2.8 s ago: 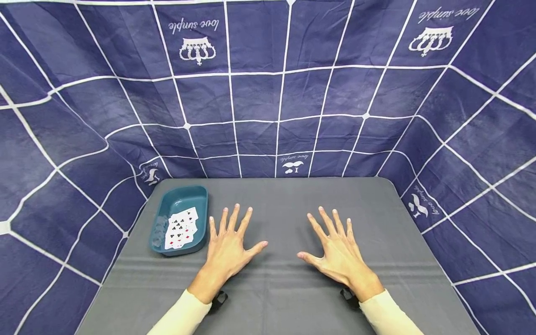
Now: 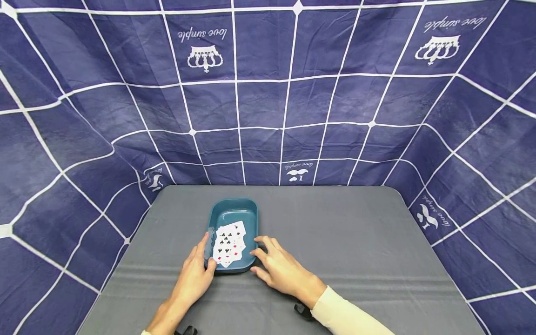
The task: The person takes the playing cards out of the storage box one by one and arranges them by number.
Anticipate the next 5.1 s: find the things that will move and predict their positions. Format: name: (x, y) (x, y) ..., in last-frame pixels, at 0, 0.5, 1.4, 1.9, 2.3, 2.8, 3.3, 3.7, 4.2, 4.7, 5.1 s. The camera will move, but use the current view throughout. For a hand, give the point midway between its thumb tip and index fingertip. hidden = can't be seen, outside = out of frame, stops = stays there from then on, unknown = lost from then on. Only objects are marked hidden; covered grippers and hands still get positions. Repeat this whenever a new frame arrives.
seven of clubs playing card: (225, 241) (232, 244) (232, 245) (231, 246) (231, 245) (230, 246) (233, 241) (243, 237) (255, 233) (271, 230) (287, 227)
left hand: (203, 249) (220, 252) stops
right hand: (246, 266) (254, 268) (228, 240) (220, 248) (222, 251) (223, 252) (224, 246) (232, 240) (245, 237) (265, 237) (282, 235)

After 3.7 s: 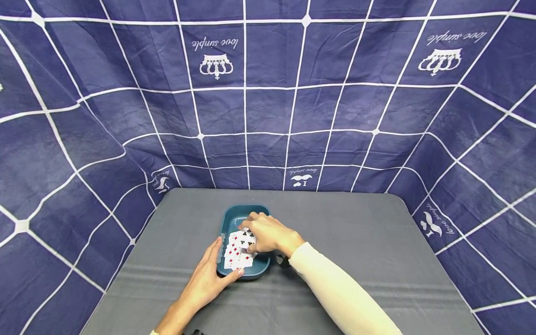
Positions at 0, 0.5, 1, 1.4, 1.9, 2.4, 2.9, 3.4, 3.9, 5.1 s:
seven of clubs playing card: (248, 239) (260, 236) (276, 233) (291, 231) (301, 234) stops
right hand: (238, 243) (250, 240) (270, 240) (286, 239) (298, 242) (297, 247) (295, 248) (294, 245) (289, 238) (236, 238)

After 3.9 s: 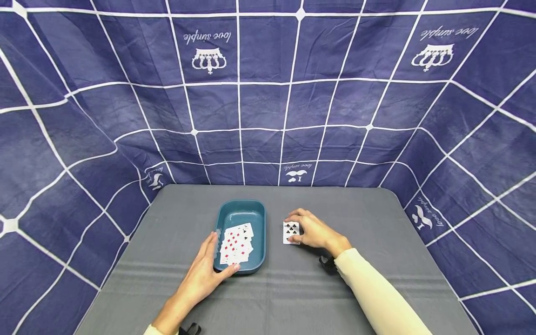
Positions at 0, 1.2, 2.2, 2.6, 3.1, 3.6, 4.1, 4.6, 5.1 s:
nine of diamonds playing card: (232, 243) (232, 243) (231, 247) (232, 246) (231, 241) (239, 231) (255, 228) (272, 236) (286, 251)
right hand: (284, 233) (232, 234) (223, 250) (224, 249) (225, 246) (231, 235) (250, 234) (267, 243) (283, 259)

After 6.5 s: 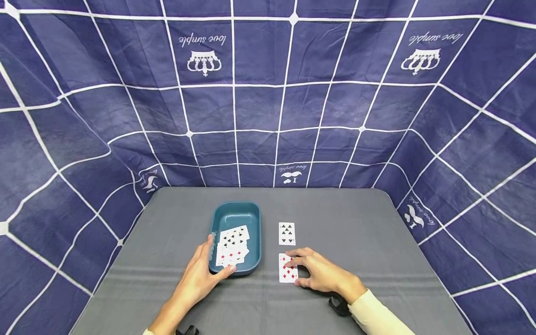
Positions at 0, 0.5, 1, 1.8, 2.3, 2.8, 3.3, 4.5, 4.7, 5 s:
right hand: (287, 279) (289, 278) (290, 278) (277, 257) (254, 241) (238, 239) (225, 239) (227, 245) stops

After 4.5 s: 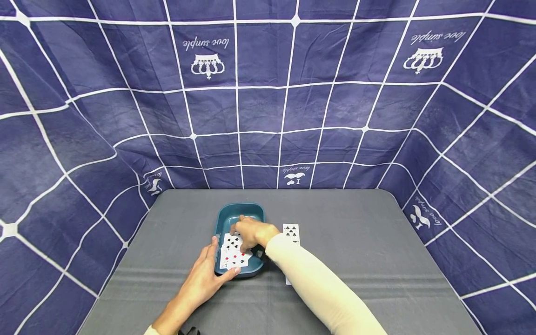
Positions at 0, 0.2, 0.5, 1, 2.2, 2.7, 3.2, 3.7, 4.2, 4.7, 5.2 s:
eight of spades playing card: (237, 241) (237, 241) (237, 241) (237, 239) (237, 240) (238, 234) (246, 222) (271, 220) (292, 219) (308, 224) (315, 232)
right hand: (232, 246) (232, 246) (233, 245) (233, 243) (232, 245) (228, 238) (234, 225) (262, 226) (285, 224) (299, 230) (306, 237)

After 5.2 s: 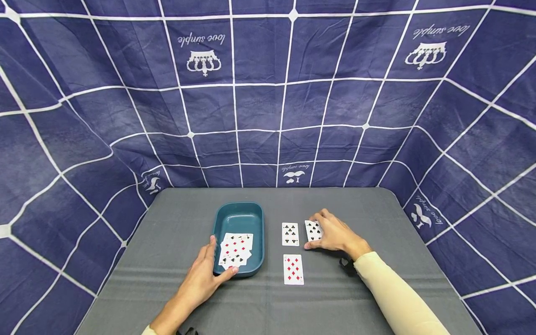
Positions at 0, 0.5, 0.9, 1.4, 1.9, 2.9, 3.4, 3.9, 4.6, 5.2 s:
right hand: (305, 237) (305, 238) (304, 239) (306, 237) (297, 234) (242, 238) (228, 249) (227, 254) stops

